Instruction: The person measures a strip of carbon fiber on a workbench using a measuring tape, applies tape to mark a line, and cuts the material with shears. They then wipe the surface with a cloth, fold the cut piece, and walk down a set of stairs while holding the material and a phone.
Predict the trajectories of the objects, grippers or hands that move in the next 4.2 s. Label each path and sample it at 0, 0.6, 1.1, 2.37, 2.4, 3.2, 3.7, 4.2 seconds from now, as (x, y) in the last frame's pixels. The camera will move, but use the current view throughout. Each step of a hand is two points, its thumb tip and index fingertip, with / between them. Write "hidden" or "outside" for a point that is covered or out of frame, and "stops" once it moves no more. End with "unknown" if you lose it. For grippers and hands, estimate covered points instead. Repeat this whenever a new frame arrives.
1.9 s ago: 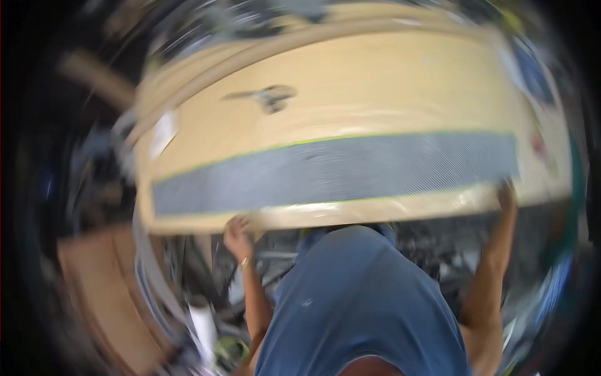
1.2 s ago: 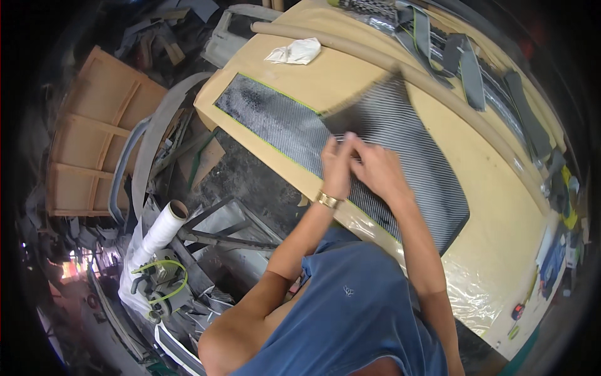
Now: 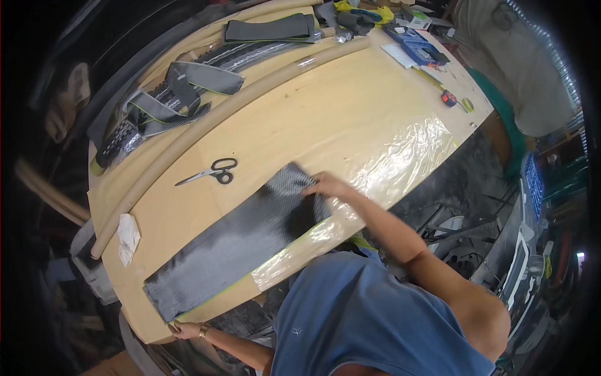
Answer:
long carbon fiber strip with green tape edges: (239, 244) (377, 145) (345, 163) (351, 165) (351, 165) (351, 165) hidden hidden
folded carbon fiber sheets: (269, 29) (269, 29) (269, 29) (277, 34) (277, 35) (349, 160) (358, 148) (346, 172)
left hand: (170, 318)/(167, 321) (285, 229)/(277, 223) (282, 240)/(269, 239) (287, 160)/(287, 154) (289, 140)/(292, 134) (357, 205)/(354, 202) (353, 192)/(366, 188) (347, 178)/(340, 176)
right hand: (303, 193)/(302, 190) (424, 87)/(424, 82) (314, 176)/(315, 170) outside outside (391, 132)/(393, 128) (381, 142)/(373, 139) (429, 138)/(420, 146)

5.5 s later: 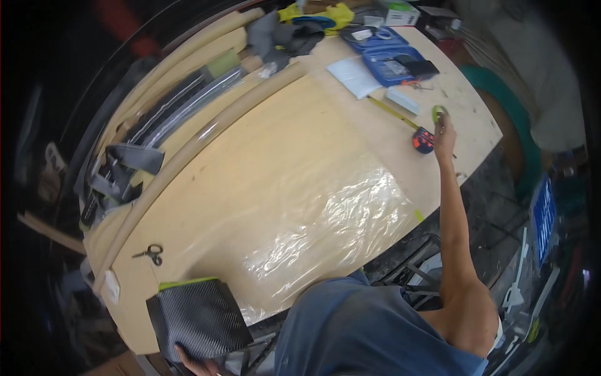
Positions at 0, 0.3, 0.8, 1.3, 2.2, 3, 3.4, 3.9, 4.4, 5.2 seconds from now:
folded carbon fiber sheets: (199, 318) (190, 319) (188, 351) (182, 333) (316, 208) (381, 184) (413, 172) (402, 167) (468, 93) (538, 124)
black-handled shears: (150, 254) (150, 254) (149, 247) (226, 234) (443, 109) (431, 89) (446, 94) (464, 93) (525, 194) (524, 195)
black smartphone: (421, 69) (421, 69) (421, 69) (421, 69) (421, 69) (414, 74) (415, 75) (433, 73) (508, 200) (511, 197)
green tape roll: (439, 115) (395, 141) (395, 141) (395, 141) (395, 141) (395, 141) (395, 141) (395, 141) (395, 141) hidden
left hand: (175, 345)/(177, 333) (178, 343)/(173, 336) outside/(190, 375) (166, 359)/(160, 349) (272, 256)/(253, 245) unknown
right hand: (439, 121)/(441, 112) (305, 150)/(302, 141) (152, 246)/(148, 240) (207, 232)/(217, 234) (441, 94)/(435, 98) (423, 77)/(420, 84) (443, 81)/(441, 85) (455, 70)/(454, 73) (521, 188)/(514, 183) (523, 194)/(513, 193)

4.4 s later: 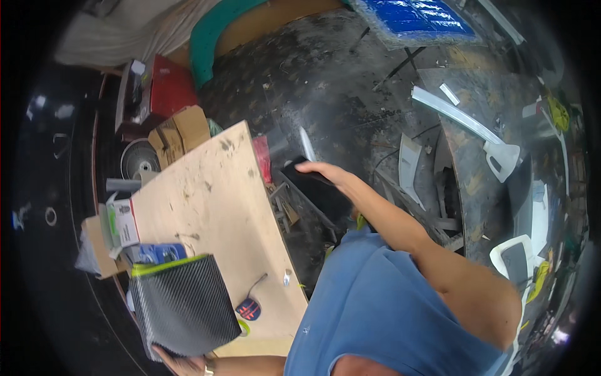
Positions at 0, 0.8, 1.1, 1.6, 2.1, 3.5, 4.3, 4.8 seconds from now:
folded carbon fiber sheets: (183, 305) (194, 64) (186, 36) (217, 8) outside outside outside outside
black-handled shears: (311, 158) (326, 95) (297, 41) outside outside outside outside outside
black smartphone: (316, 190) (327, 115) (297, 52) outside outside outside outside outside
left hand: (153, 347)/(156, 331) (138, 62)/(148, 57) (150, 30)/(154, 32) outside/(195, 6) outside outside outside outside
right hand: (298, 168)/(289, 174) (325, 93)/(321, 106) (294, 39)/(289, 58) outside outside outside outside outside

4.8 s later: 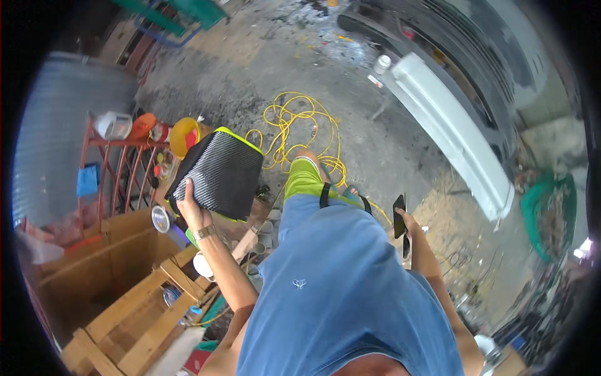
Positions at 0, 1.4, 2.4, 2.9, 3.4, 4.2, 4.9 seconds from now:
folded carbon fiber sheets: (219, 176) (145, 39) (100, 96) (88, 123) (91, 144) (94, 179) (118, 198)
black-handled shears: (406, 240) outside (141, 42) (114, 66) (112, 83) (118, 106) hidden
black smartphone: (399, 216) outside (151, 40) (111, 78) (112, 93) (118, 115) (118, 150)
left hand: (189, 180)/(188, 175) (146, 37)/(145, 39) (98, 96)/(100, 100) (85, 125)/(87, 129) (88, 145)/(91, 148) (92, 183)/(93, 186) (117, 198)/(120, 201)
right hand: (396, 208)/(394, 218) outside (146, 44)/(152, 44) (108, 83)/(114, 79) (109, 98)/(115, 94) (116, 120)/(120, 117) (117, 153)/(120, 151)

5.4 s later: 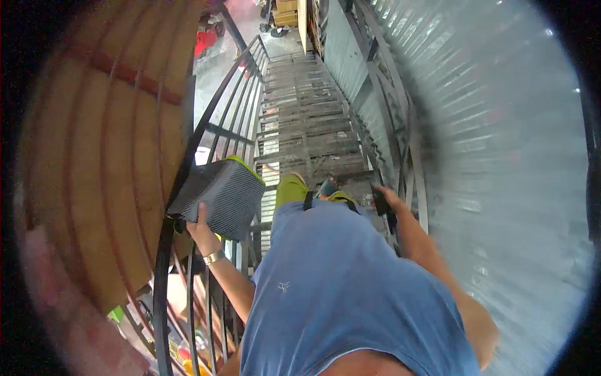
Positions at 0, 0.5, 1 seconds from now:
folded carbon fiber sheets: (221, 196) (247, 120) (250, 104)
black smartphone: (379, 197) (379, 208) (356, 129)
left hand: (203, 202)/(198, 197) (230, 118)/(223, 116) (239, 102)/(234, 102)
right hand: (376, 185)/(372, 191) (378, 202)/(375, 208) (352, 123)/(351, 130)

